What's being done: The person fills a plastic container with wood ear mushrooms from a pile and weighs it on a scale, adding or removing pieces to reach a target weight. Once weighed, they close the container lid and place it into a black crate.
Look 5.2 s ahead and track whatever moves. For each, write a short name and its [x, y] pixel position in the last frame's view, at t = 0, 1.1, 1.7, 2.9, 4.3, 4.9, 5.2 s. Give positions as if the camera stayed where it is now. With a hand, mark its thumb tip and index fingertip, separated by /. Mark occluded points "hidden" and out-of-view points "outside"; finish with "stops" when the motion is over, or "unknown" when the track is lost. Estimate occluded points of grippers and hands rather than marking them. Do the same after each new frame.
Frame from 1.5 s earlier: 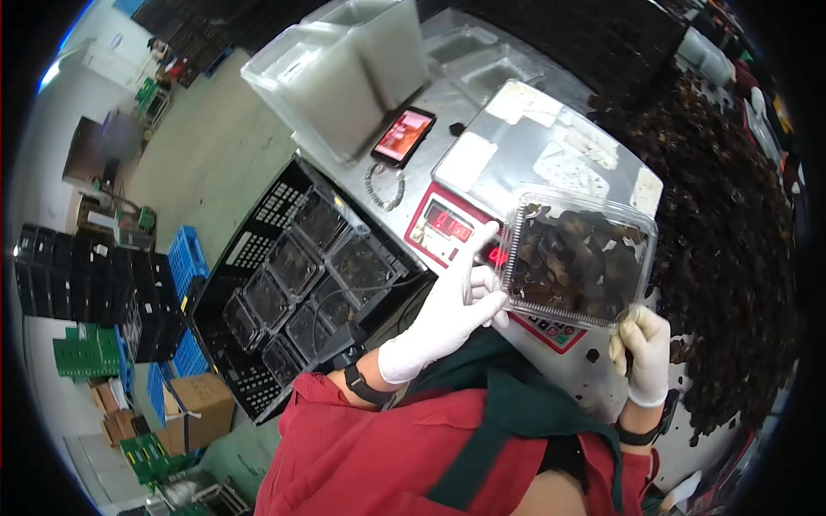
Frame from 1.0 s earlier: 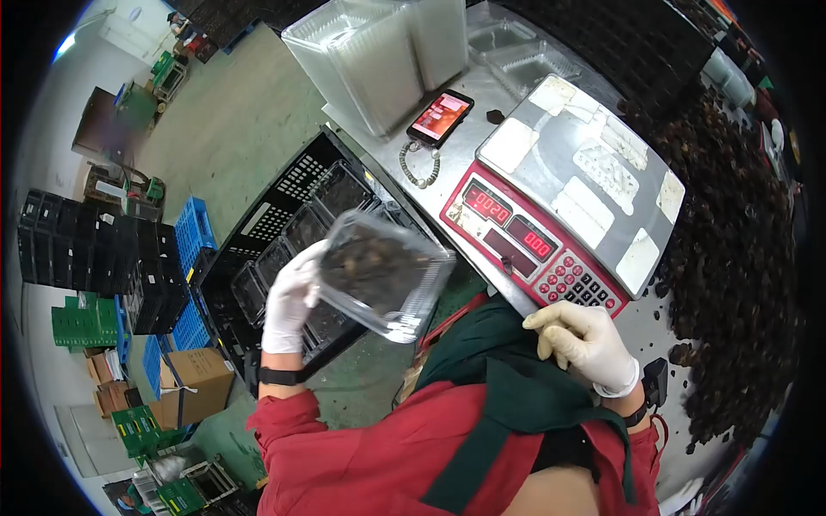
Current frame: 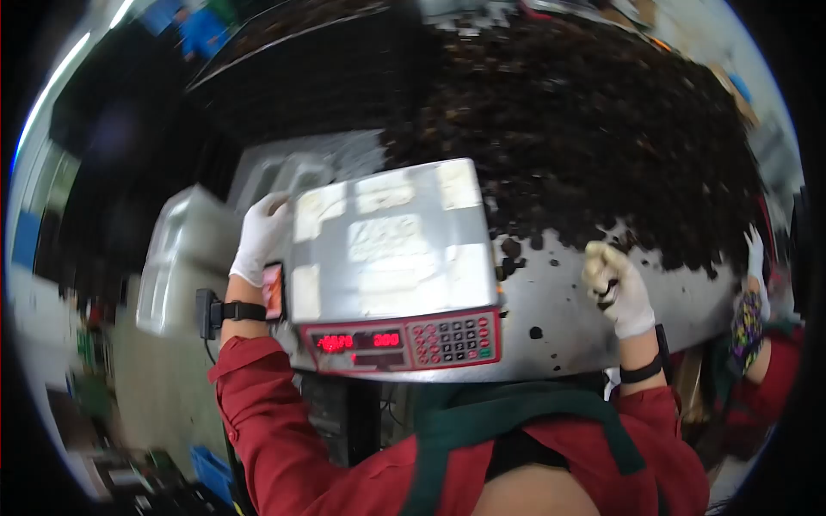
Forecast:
open clear plastic container: [305, 178] [280, 173] [291, 172] [290, 172] [378, 225] [387, 223] [387, 223]
large wood ear mushroom piece: hidden [636, 287] [636, 284] hidden [658, 311] [553, 307] [570, 327]
left hand: [285, 206]/[286, 197] [279, 196]/[275, 192] [303, 202]/[304, 201] [285, 190]/[270, 186] [353, 240]/[331, 210] [557, 313]/[568, 291] [559, 332]/[589, 281]
right hand: [607, 248]/[588, 252] [641, 261]/[628, 259] [641, 260]/[627, 258] [601, 215]/[599, 213] [664, 301]/[659, 316] [596, 294]/[580, 309] [589, 335]/[595, 325]

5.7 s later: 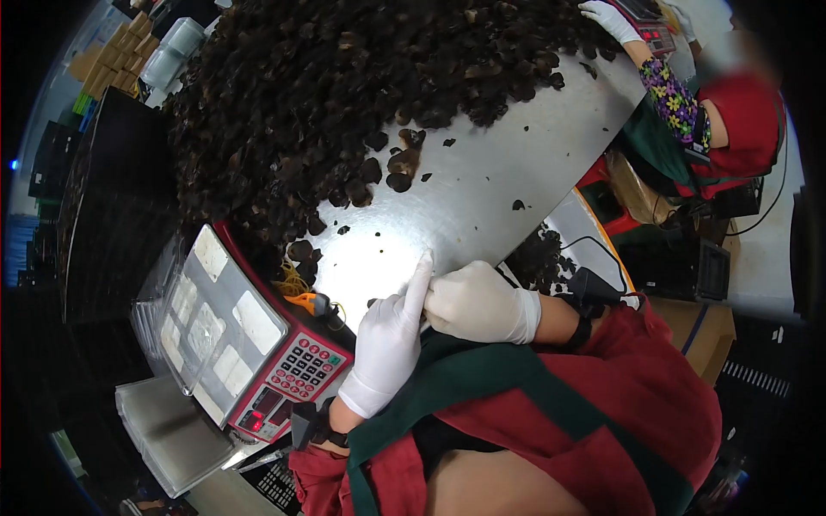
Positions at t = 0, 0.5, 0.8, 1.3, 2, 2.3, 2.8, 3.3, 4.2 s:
large wood ear mushroom piece: [370, 304] [392, 294] [351, 331] [195, 357] [204, 348] stops
left hand: [419, 313]/[424, 255] [393, 291]/[369, 244] [347, 329]/[350, 313] [193, 360]/[183, 338] [191, 347]/[178, 334] [196, 351]/[172, 332] [197, 371]/[169, 356] stops
right hand: [431, 316]/[436, 306] [528, 199]/[534, 200] [325, 152]/[320, 125] [399, 200]/[401, 185] [393, 215]/[390, 199] [296, 221]/[277, 190] [327, 193]/[337, 175] [329, 176]/[343, 157] [349, 151]/[342, 146]

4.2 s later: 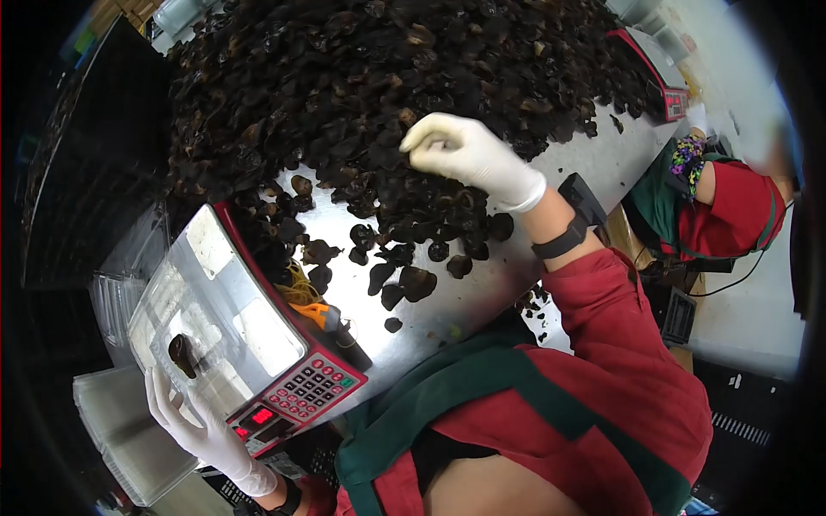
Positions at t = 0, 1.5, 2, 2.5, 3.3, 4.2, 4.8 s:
few brown wood ear pieces: hidden [459, 304] [459, 304] [459, 304] [453, 302] [447, 305] [442, 314]
large handful of wood ear mushrooms: hidden hidden hidden hidden [466, 234] [434, 233] [438, 185]
left hand: [184, 391]/[154, 370] [264, 384]/[236, 353] [286, 376]/[263, 337] [456, 310]/[440, 247] [445, 294]/[439, 264] [410, 326]/[412, 315] [443, 320]/[438, 304]
right hand: [416, 159]/[406, 151] [465, 258]/[438, 209] [487, 207]/[479, 190] [507, 251]/[498, 223] [608, 274]/[597, 254] [422, 255]/[421, 221] [438, 162]/[421, 170]

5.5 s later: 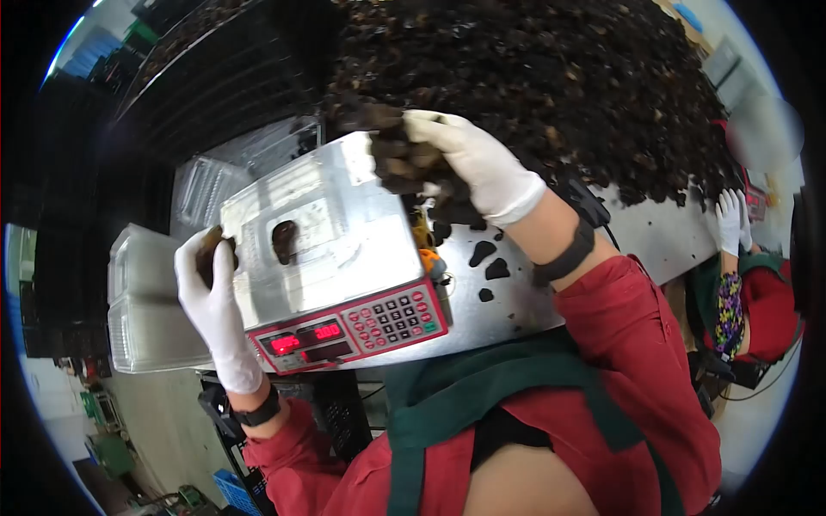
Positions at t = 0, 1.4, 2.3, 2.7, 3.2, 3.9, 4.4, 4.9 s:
large handful of wood ear mushrooms: [403, 155] [271, 231] [281, 223] stops
handful of wood ear mushrooms: hidden hidden hidden hidden hidden [521, 177] [554, 181] [321, 173]
left hand: [220, 245]/[215, 233] [232, 240]/[219, 227] [259, 247]/[248, 227] [278, 260]/[266, 234] [509, 274]/[509, 269] [500, 315]/[507, 303] [489, 321]/[497, 308] [166, 274]/[160, 252]
right hand: [402, 118]/[379, 135] [239, 206]/[240, 192] [512, 334]/[501, 311] [574, 344]/[570, 342] [575, 248]/[576, 239] [514, 179]/[510, 162] [557, 175]/[541, 157] [325, 151]/[310, 156]

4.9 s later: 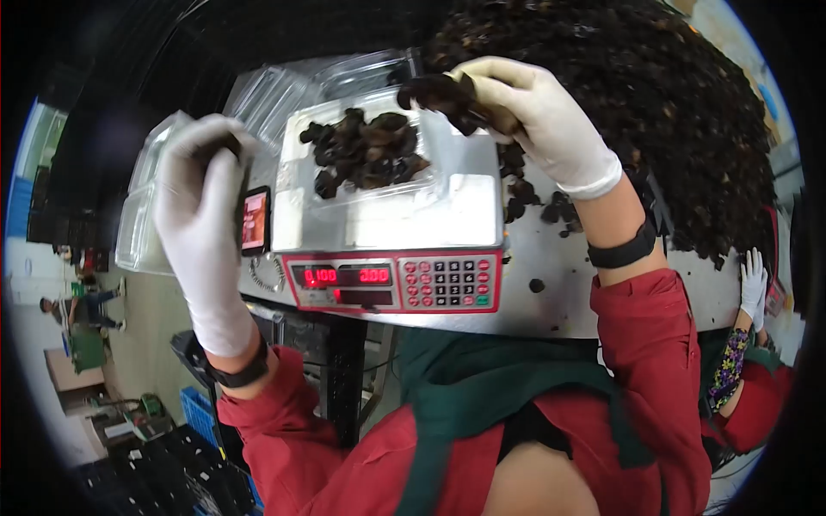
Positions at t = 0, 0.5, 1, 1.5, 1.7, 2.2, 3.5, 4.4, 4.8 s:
handful of wood ear mushrooms: [454, 103] [353, 143] hidden hidden hidden hidden hidden hidden hidden
handful of wood ear mushrooms: hidden hidden hidden hidden hidden [629, 206] [637, 235] [604, 195] [553, 212]
left hand: [228, 154]/[230, 124] [348, 157]/[322, 112] [553, 419]/[566, 407] [653, 448]/[655, 438] [652, 449]/[652, 434] [520, 312]/[551, 301] [535, 328]/[557, 321] [489, 329]/[515, 319] [543, 235]/[536, 202]
right hand: [472, 82]/[445, 82] [345, 132]/[344, 91] [544, 125]/[537, 106] [634, 201]/[635, 182] [595, 178]/[589, 159] [630, 199]/[623, 196] [652, 212]/[627, 197] [603, 171]/[596, 183] [552, 191]/[533, 199]

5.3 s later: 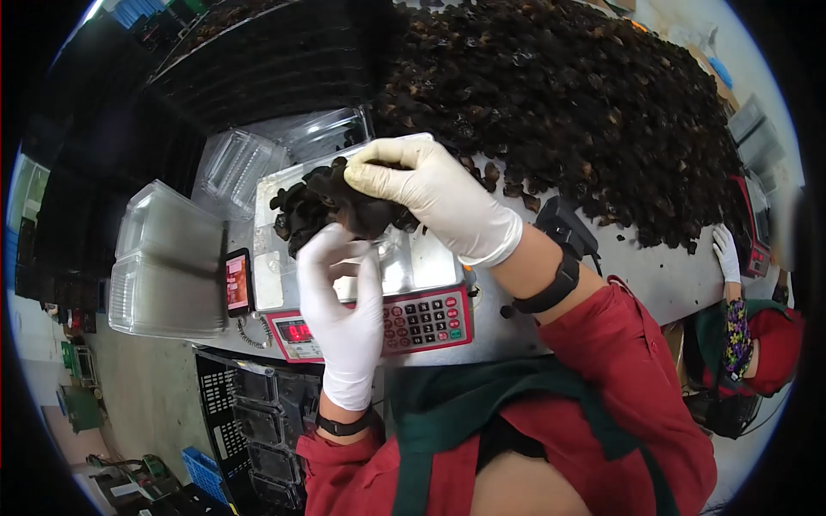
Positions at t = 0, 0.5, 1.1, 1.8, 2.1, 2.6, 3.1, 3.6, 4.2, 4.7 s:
open clear plastic container: [332, 210] [332, 210] [332, 210] [332, 210] [332, 210] [332, 210] [332, 210] [344, 230] stops
handful of wood ear mushrooms: [361, 206] [332, 231] [308, 239] hidden hidden hidden hidden hidden hidden hidden
small clump of wood ear mushrooms: hidden hidden hidden [580, 248] [580, 248] [502, 240] [495, 188] [338, 236] hidden hidden
left hand: [367, 259]/[348, 234] [335, 260]/[305, 237] [279, 265]/[277, 239] [492, 360]/[513, 332] [505, 367]/[526, 344] [479, 369]/[496, 343] [267, 265]/[265, 240] [296, 292]/[299, 269] [250, 176]/[253, 168] [279, 169]/[263, 154]
right hand: [350, 175]/[340, 185] [325, 212]/[322, 217] [289, 222]/[289, 196] [620, 341]/[617, 329] [570, 258]/[566, 244] [516, 245]/[506, 236] [497, 203]/[490, 181] [356, 248]/[341, 225] [465, 164]/[451, 162] [419, 261]/[408, 255]

